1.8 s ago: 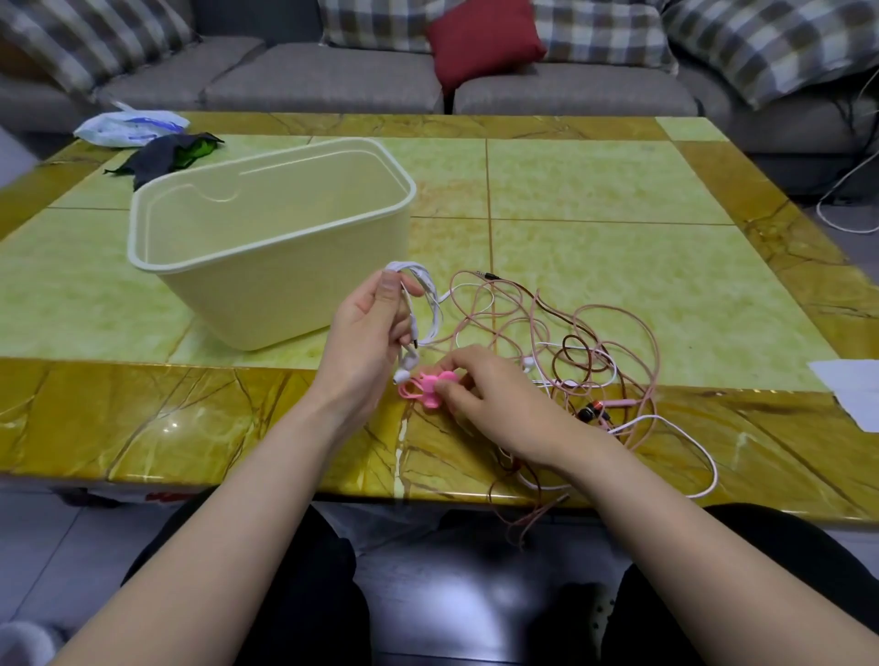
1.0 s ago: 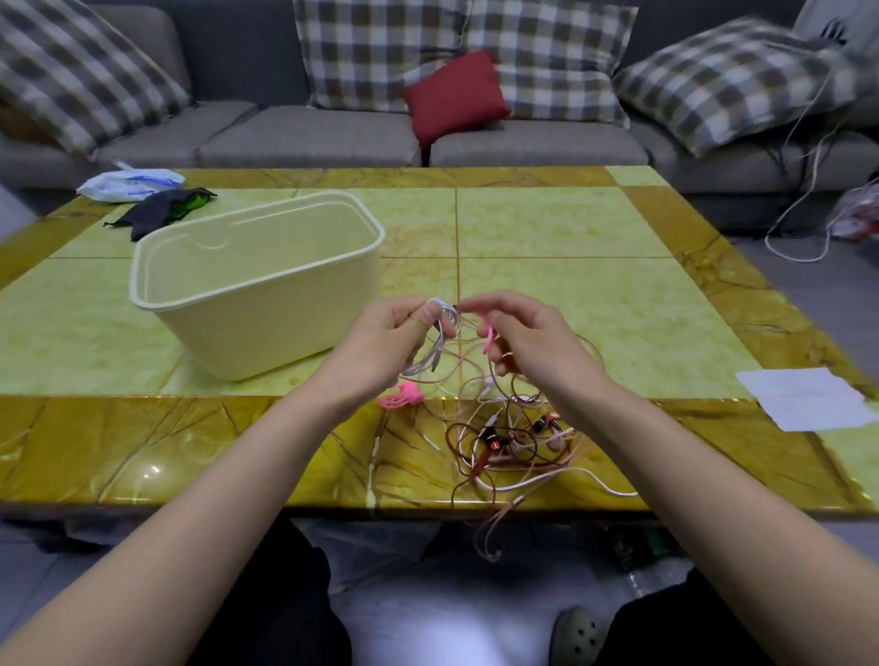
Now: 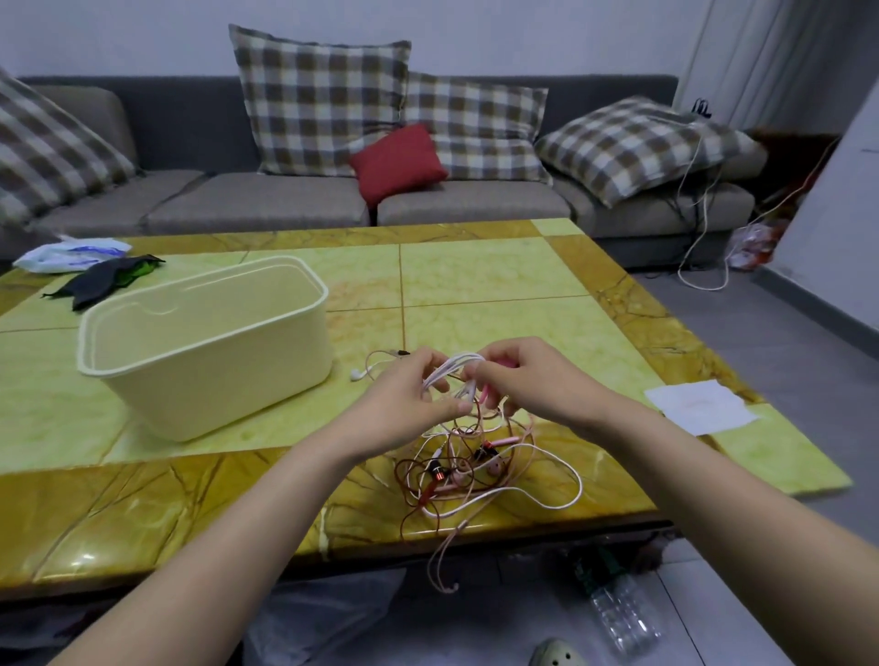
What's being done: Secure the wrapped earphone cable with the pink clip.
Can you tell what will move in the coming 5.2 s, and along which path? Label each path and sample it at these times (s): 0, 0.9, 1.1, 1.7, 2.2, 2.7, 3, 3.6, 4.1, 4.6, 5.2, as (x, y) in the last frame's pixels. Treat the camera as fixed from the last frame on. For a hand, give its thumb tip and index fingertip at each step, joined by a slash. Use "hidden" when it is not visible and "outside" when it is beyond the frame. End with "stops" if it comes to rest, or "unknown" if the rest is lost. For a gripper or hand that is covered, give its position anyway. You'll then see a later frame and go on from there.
white coiled earphone cable: (453, 371) (450, 392) (423, 396) (465, 388) (481, 383) (484, 375) (487, 372) (471, 375) (475, 378) (465, 383) (479, 390)
pink clip: (490, 390) (495, 396) (502, 387) (472, 403) (476, 398) (468, 383) (466, 379) (450, 382) (459, 387) (440, 399) (459, 400)
left hand: (474, 399)/(459, 366) (448, 397)/(452, 425) (424, 390)/(438, 416) (456, 412)/(483, 432) (485, 389)/(501, 428) (474, 370)/(478, 416) (469, 365)/(478, 411) (451, 362)/(466, 381) (459, 362)/(464, 400) (445, 376)/(450, 399) (459, 381)/(467, 407)
right hand: (465, 362)/(461, 387) (473, 386)/(457, 387) (487, 384)/(483, 356) (465, 393)/(460, 400) (474, 386)/(485, 407) (471, 373)/(485, 377) (474, 367)/(470, 379) (469, 385)/(475, 383) (476, 406)/(481, 386) (478, 417)/(473, 421) (469, 407)/(457, 408)

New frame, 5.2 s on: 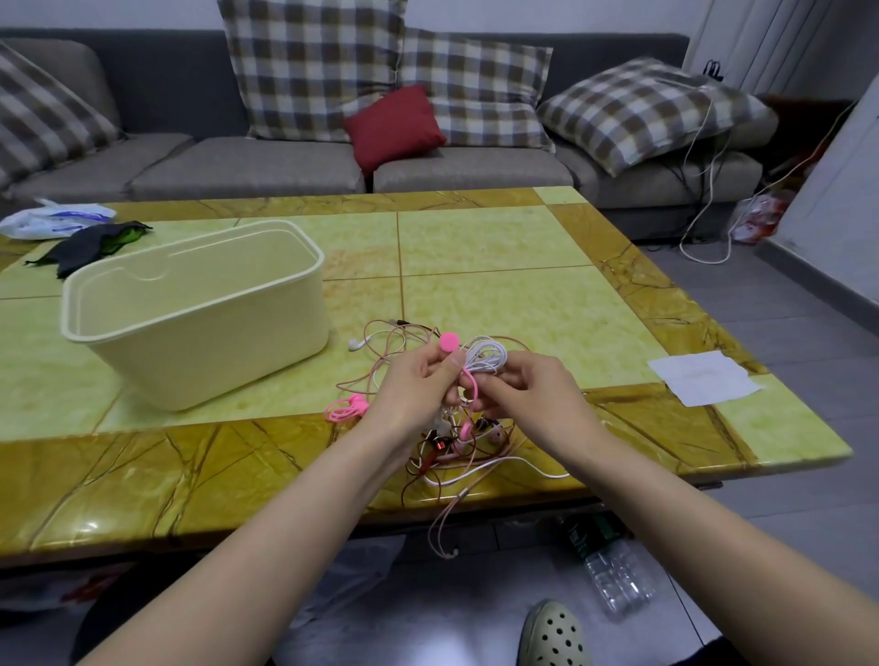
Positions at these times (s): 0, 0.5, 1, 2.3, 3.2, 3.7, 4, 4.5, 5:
white coiled earphone cable: (482, 358) (479, 356) (474, 366) (497, 426) (478, 396) (483, 392) (482, 403) (461, 405) (501, 377)
pink clip: (461, 368) (449, 352) (456, 357) (493, 392) (475, 365) (480, 370) (479, 381) (462, 362) (486, 367)
left hand: (461, 349)/(470, 375) (459, 342)/(470, 354) (457, 353)/(467, 352) (487, 396)/(479, 416) (473, 369)/(473, 374) (469, 369)/(476, 404) (477, 391)/(490, 418) (445, 380)/(459, 381) (487, 365)/(497, 380)
right hand: (472, 376)/(460, 376) (455, 375)/(451, 375) (458, 384)/(451, 397) (478, 411)/(481, 416) (481, 350)/(485, 360) (481, 353)/(487, 362) (480, 366)/(488, 374) (453, 378)/(451, 375) (504, 386)/(498, 384)

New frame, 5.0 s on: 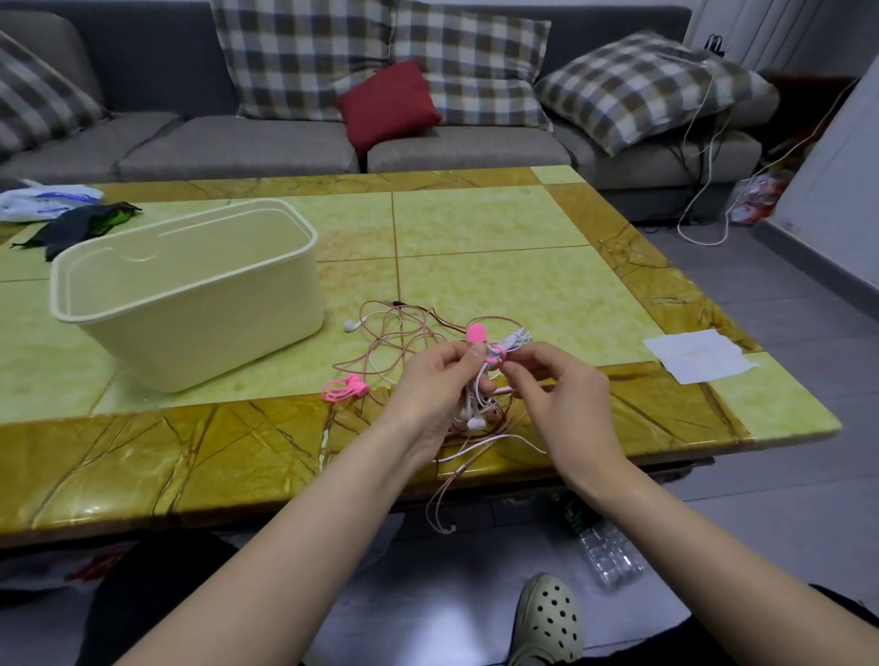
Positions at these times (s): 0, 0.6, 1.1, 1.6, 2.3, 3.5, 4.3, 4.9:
white coiled earphone cable: (497, 354) (498, 345) (480, 362) (485, 360) (472, 358) (465, 387) (474, 404) (471, 401)
pink clip: (482, 345) (476, 339) (469, 361) (472, 368) (453, 372) (450, 368) (461, 382) (463, 382)
left hand: (483, 342)/(493, 357) (486, 342)/(497, 353) (478, 347)/(484, 369) (470, 354)/(486, 371) (454, 353)/(469, 371) (456, 360)/(479, 356) (463, 375)/(474, 371) (465, 369)/(475, 361)
right hand: (500, 363)/(495, 360) (488, 369)/(478, 362) (483, 348)/(487, 356) (487, 337)/(490, 347) (463, 377)/(460, 382) (461, 379)/(468, 376) (462, 368)/(468, 356) (460, 373)/(464, 360)

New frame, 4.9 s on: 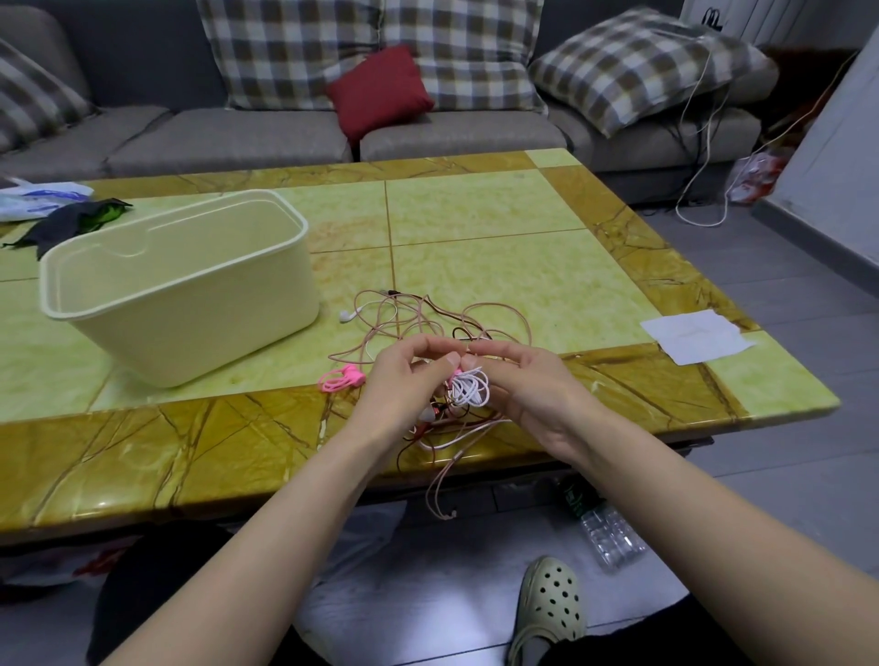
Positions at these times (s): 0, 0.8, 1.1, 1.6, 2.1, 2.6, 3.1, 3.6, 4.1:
white coiled earphone cable: (466, 387) (438, 377) (450, 369) (456, 376) (453, 389) (468, 390) (478, 382) (460, 389) (433, 370)
pink clip: (457, 368) (445, 359) (450, 382) (457, 384) (465, 389) (473, 394) (470, 382) (459, 405) (442, 385)
left hand: (459, 355)/(469, 347) (447, 336)/(467, 380) (456, 388)/(465, 406) (459, 392)/(465, 388) (455, 351)/(457, 371) (464, 363)/(467, 372) (463, 364)/(461, 358) (461, 369)/(461, 370) (454, 371)/(447, 370)
right hand: (454, 360)/(458, 347) (449, 353)/(453, 343) (455, 378)/(464, 371) (465, 379)/(462, 368) (446, 381)/(450, 377) (474, 378)/(471, 381) (446, 393)/(453, 377) (463, 386)/(464, 393) (453, 372)/(437, 347)

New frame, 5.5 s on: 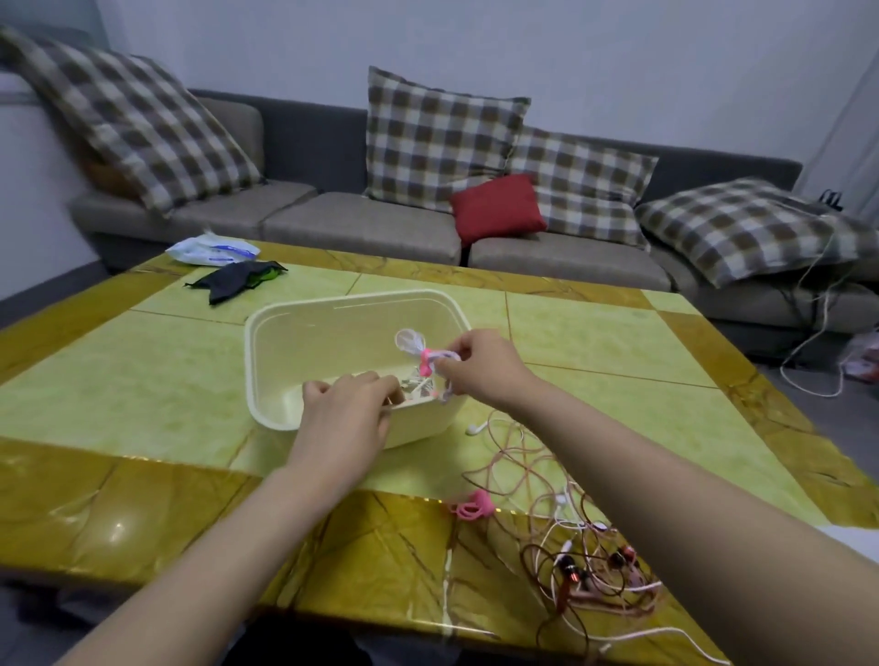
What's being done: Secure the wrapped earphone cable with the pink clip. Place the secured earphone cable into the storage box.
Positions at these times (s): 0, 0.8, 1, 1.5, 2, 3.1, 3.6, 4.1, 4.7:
tangled pink and red earphone cables: (584, 549) (584, 549) (584, 549) (587, 522) (600, 498) (636, 508) (653, 509) (628, 517) (645, 526)
left hand: (385, 393)/(403, 386) (394, 395)/(410, 363) (469, 439)/(475, 424) (489, 510)/(501, 491) (501, 504)/(514, 487) (522, 437)/(530, 458) (558, 412)/(578, 431) (554, 440)/(548, 450) (618, 442)/(631, 429)
right hand: (435, 359)/(439, 377) (496, 385)/(486, 374) (517, 498)/(515, 462) (595, 580)/(573, 542) (622, 514)/(591, 464) (634, 405)/(620, 389) (553, 468)/(572, 435) (601, 473)/(586, 463) (625, 416)/(611, 409)

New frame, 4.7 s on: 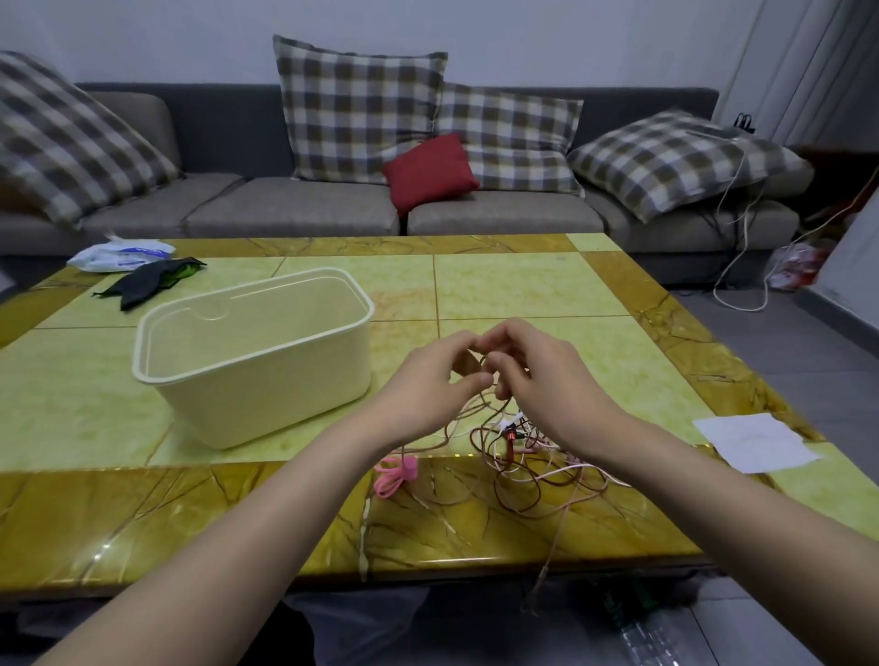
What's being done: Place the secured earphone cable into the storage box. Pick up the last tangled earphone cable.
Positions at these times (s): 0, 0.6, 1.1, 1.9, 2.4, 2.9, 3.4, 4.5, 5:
tangled pink and red earphone cables: (519, 442) (515, 420) (510, 432) (503, 426) (527, 430) (532, 441) (530, 432) (552, 430) (537, 438)
left hand: (492, 372)/(502, 359) (435, 327)/(465, 327) (391, 426)/(411, 422) (420, 446)/(424, 426) (511, 480)/(507, 467) (503, 408)/(499, 406) (474, 379)/(487, 377) (424, 391)/(431, 409) (463, 316)/(473, 355)
right hand: (493, 348)/(477, 343) (475, 443)/(477, 460) (501, 503)/(493, 438) (531, 457)/(501, 430) (545, 519)/(550, 515) (536, 392)/(544, 392) (533, 347)/(527, 335) (583, 332)/(589, 344) (523, 371)/(516, 305)

